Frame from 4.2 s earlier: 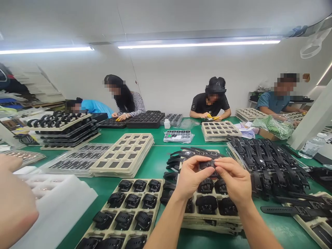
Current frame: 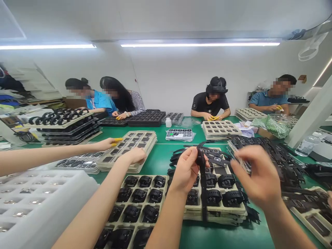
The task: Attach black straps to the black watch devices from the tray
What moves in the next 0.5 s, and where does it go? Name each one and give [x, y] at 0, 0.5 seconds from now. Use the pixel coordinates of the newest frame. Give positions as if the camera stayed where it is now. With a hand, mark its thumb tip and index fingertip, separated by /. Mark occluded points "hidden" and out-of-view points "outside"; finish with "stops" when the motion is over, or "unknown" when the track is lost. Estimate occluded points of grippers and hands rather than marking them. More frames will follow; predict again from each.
black watch with straps: [201, 158] [217, 173]
left hand: [199, 148]/[201, 156] [217, 160]/[218, 164]
right hand: [224, 169]/[220, 168] [241, 158]/[236, 159]

